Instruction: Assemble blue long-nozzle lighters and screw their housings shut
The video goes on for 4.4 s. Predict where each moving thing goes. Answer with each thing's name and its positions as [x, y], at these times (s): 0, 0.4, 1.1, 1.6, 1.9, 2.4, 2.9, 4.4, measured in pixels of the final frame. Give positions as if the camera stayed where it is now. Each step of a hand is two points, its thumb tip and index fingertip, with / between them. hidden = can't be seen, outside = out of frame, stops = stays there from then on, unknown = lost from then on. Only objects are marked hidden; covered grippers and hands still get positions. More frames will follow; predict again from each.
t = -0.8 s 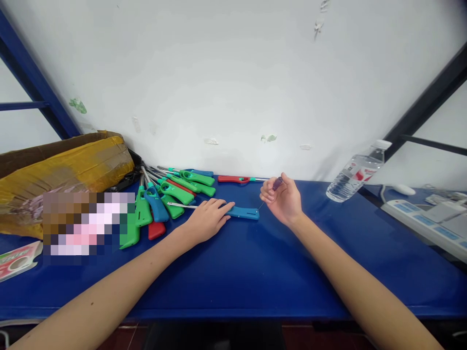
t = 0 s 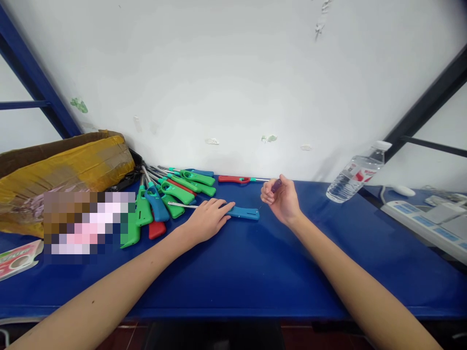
right hand: [279, 172]/[271, 192] [275, 172]/[263, 185] [278, 174]/[273, 194] [273, 176]/[266, 187] [269, 175]/[264, 185] [283, 172]/[286, 186] [279, 177]/[286, 187] [280, 176]/[287, 189]

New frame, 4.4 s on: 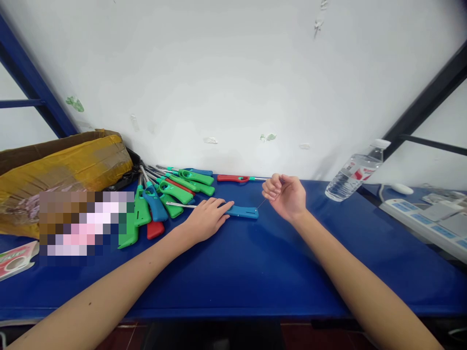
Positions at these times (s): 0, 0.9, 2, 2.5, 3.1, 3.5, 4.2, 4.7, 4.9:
right hand: [279, 175]/[286, 188] [273, 170]/[267, 170] [271, 169]/[276, 188] [269, 170]/[273, 191] [269, 172]/[272, 193] stops

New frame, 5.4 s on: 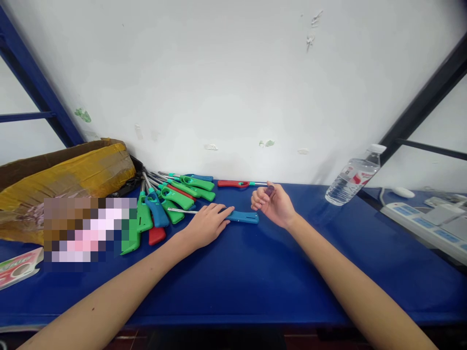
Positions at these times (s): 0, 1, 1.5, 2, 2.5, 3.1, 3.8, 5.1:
small purple-handled screwdriver: [266, 196] [266, 196] [266, 196] [266, 196] [267, 195] [268, 193] [268, 192] [272, 209]
right hand: [265, 179]/[271, 201] [265, 181]/[270, 202] [264, 181]/[270, 201] [264, 181]/[270, 202] [274, 173]/[267, 193] [275, 171]/[273, 192] [271, 172]/[268, 186] [258, 214]/[260, 215]

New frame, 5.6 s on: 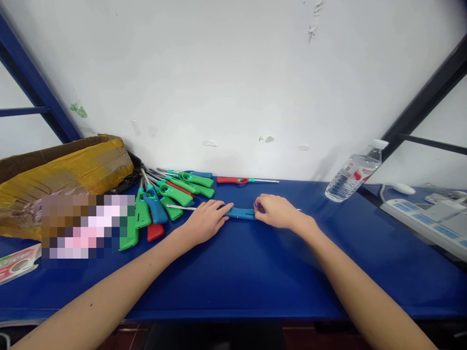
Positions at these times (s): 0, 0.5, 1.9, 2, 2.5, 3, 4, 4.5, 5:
small purple-handled screwdriver: [271, 208] [270, 206] [269, 189] stops
right hand: [258, 212]/[258, 213] [256, 209]/[257, 211] [269, 173]/[266, 184] [267, 174]/[266, 184] [268, 173]/[266, 184] [269, 173]/[267, 183] [278, 170]/[268, 188] [278, 164]/[272, 187] [279, 163]/[275, 186]

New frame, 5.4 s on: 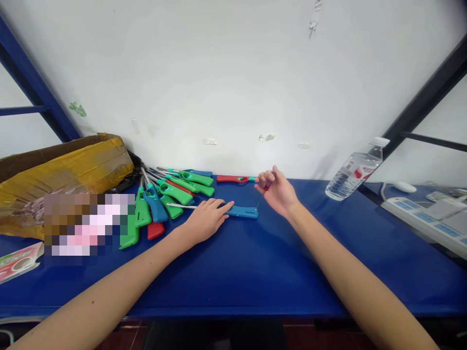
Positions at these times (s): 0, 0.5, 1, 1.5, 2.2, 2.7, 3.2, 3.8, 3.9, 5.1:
small purple-handled screwdriver: [266, 188] [271, 186] [270, 203] [271, 198] stops
left hand: [227, 215]/[234, 203] [227, 215]/[234, 203] [227, 215]/[234, 203] [227, 215]/[234, 203] [226, 215]/[230, 194] [228, 215]/[225, 204] [227, 218]/[228, 207] [228, 222]/[228, 218] stops
right hand: [273, 162]/[274, 181] [287, 156]/[278, 180] [255, 211]/[255, 212] [259, 199]/[257, 201] [260, 200]/[256, 182] [254, 200]/[249, 194] [245, 217]/[238, 210] [243, 222]/[238, 206] [238, 226]/[233, 209] [235, 224]/[231, 214]

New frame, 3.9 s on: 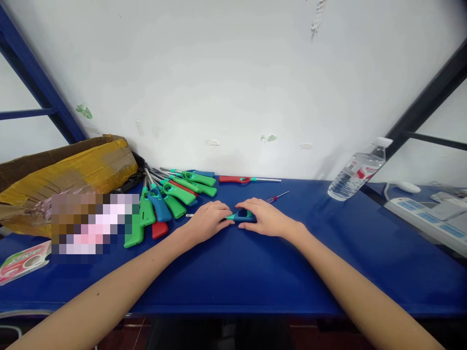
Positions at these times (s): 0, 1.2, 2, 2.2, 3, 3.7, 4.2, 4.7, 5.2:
right hand: [241, 226]/[235, 209] [238, 224]/[234, 214] [239, 220]/[236, 208] [246, 215]/[237, 207] [239, 221]/[243, 217] [243, 220]/[243, 219] stops

